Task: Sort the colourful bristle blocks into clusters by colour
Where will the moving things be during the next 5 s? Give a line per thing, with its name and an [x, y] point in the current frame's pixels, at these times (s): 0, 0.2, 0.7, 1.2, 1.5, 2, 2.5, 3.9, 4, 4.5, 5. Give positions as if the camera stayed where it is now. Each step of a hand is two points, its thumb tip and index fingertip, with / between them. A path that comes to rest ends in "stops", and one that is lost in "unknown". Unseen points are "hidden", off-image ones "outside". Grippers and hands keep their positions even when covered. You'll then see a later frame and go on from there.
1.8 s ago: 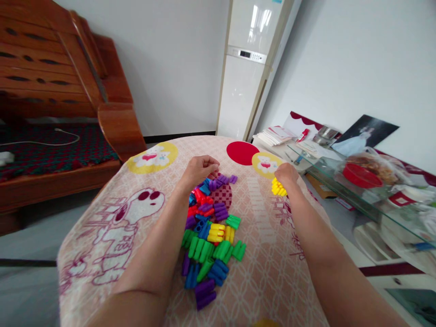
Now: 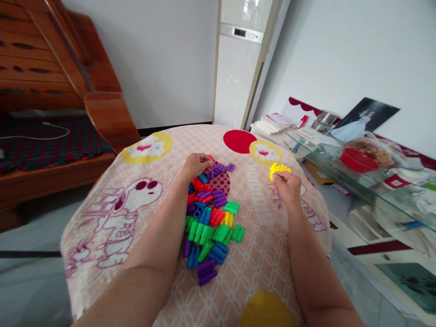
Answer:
yellow bristle block: [228, 219] [228, 219] [225, 219] [224, 219] [225, 222] [268, 178] [291, 179] stops
left hand: [214, 164]/[212, 165] [213, 163]/[212, 165] [213, 164]/[211, 164] [214, 163]/[211, 164] [214, 164]/[211, 164] [214, 164]/[211, 164] [215, 164]/[211, 165] [177, 156]/[176, 156] [182, 158]/[182, 157] [199, 166]/[201, 160] [205, 161]/[207, 155]
right hand: [275, 177]/[272, 176] [236, 206]/[235, 206] [227, 225]/[227, 218] [215, 230]/[226, 220] [223, 230]/[228, 222] [266, 182]/[265, 178] [295, 174]/[289, 181] [253, 182]/[249, 183] [240, 190]/[236, 193] [231, 196]/[230, 200] [235, 187]/[233, 193]

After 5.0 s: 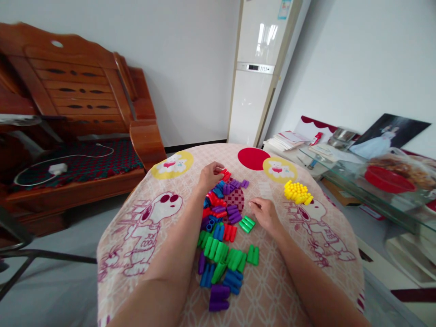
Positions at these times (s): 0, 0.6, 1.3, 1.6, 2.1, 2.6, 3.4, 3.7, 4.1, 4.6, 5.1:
red bristle block: [225, 174] [266, 182] stops
red bristle block: [220, 176] [229, 177] [225, 176] [224, 172] [220, 173] [218, 173] [215, 172] [244, 182] [248, 184] [265, 184] [264, 185]
left hand: [222, 177]/[224, 171] [231, 178]/[236, 174] [223, 179]/[228, 180] [224, 179]/[228, 176] [223, 179]/[226, 177] [217, 181]/[221, 177] [219, 175]/[220, 172] [242, 179]/[241, 178] [245, 182]/[247, 181] [206, 180]/[209, 179] [211, 198]/[214, 191]
right hand: [250, 203]/[248, 209] [268, 181]/[267, 183] [266, 188]/[267, 185] [267, 189]/[267, 184] [267, 189]/[267, 184] [268, 189]/[267, 184] [269, 187]/[269, 181] [255, 188]/[253, 182] [255, 186]/[252, 185] [266, 187]/[267, 187] [265, 185]/[266, 185]

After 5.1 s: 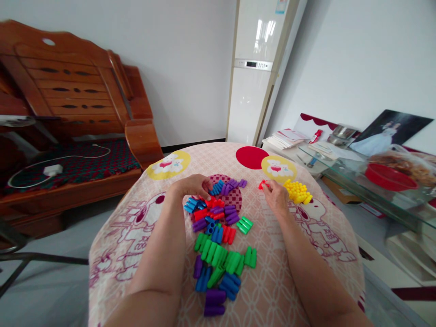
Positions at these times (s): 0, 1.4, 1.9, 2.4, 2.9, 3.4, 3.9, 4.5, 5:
red bristle block: [206, 188] hidden hidden hidden [249, 188] [277, 179] [273, 184] hidden hidden
red bristle block: [215, 203] [215, 203] [215, 203] [215, 203] [215, 203] [215, 203] [215, 203] [213, 203] [238, 190]
right hand: [264, 185]/[264, 185] [275, 180]/[268, 181] [271, 183]/[272, 179] [264, 181]/[263, 184] [253, 186]/[253, 192] [278, 179]/[278, 181] [273, 184]/[272, 184] [273, 183]/[270, 180] [253, 186]/[250, 190]

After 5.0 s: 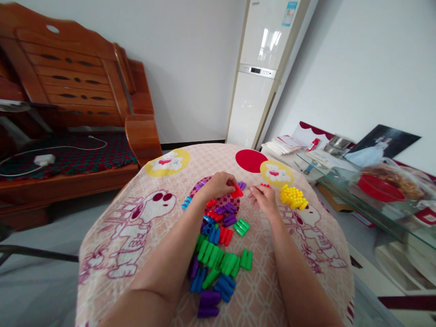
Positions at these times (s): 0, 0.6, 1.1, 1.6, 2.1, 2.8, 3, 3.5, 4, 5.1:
red bristle block: [237, 192] [256, 187] [275, 189] [272, 191] [269, 193] [269, 193] hidden hidden hidden hidden
red bristle block: hidden hidden hidden hidden [209, 200] [220, 196] [234, 187] [250, 189] [261, 189] hidden
red bristle block: hidden hidden hidden hidden [201, 196] [201, 196] [201, 196] [201, 196] [201, 196] [241, 193]
left hand: [231, 189]/[236, 188] [236, 187]/[241, 184] [231, 182]/[234, 181] [230, 183]/[231, 181] [211, 188]/[216, 184] [216, 196]/[223, 192] [230, 190]/[237, 184] [236, 191]/[242, 185] [223, 182]/[226, 177] [237, 195]/[242, 192]
right hand: [251, 189]/[249, 193] [255, 190]/[255, 190] [269, 190]/[272, 189] [268, 192]/[270, 193] [270, 195]/[270, 193] [276, 187]/[272, 184] [258, 188]/[255, 187] [254, 191]/[253, 192] [262, 192]/[261, 194] [240, 196]/[238, 196]

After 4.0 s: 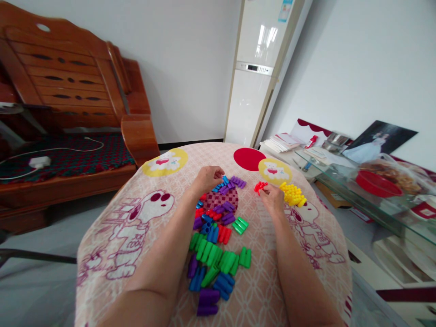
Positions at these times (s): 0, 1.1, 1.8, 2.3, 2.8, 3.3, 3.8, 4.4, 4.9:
red bristle block: [203, 197] [238, 191] [269, 192] hidden hidden hidden hidden hidden hidden
red bristle block: [213, 215] [213, 215] [213, 215] [213, 215] [211, 212] [255, 189] [259, 189] hidden hidden
red bristle block: [199, 213] [199, 213] [199, 213] [199, 213] [199, 213] [199, 213] [199, 213] [191, 219] [190, 221]
left hand: [221, 181]/[225, 176] [236, 194]/[240, 191] [214, 180]/[216, 179] stops
right hand: [261, 190]/[260, 192] [238, 195]/[237, 194] [269, 198]/[267, 199] [238, 203]/[237, 203] [213, 217]/[212, 215] [257, 193]/[255, 192] [258, 193]/[257, 191] [191, 232]/[188, 224] [188, 240]/[188, 234]

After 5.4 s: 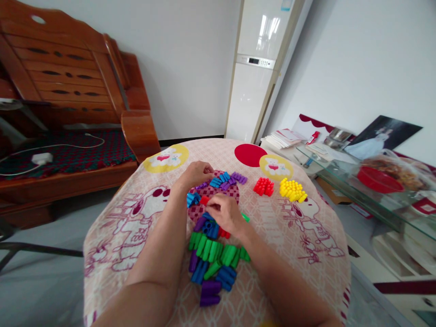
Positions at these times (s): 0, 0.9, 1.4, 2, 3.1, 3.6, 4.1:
red bristle block: [205, 200] [273, 190] [267, 191] hidden hidden hidden hidden
red bristle block: [224, 233] [224, 233] [224, 233] [221, 225] [271, 191] stops
right hand: [207, 208]/[206, 210] [280, 188]/[278, 189] [269, 185]/[268, 187] [225, 229]/[222, 226] [271, 192]/[275, 191] [268, 196]/[272, 199] [273, 197]/[272, 196]

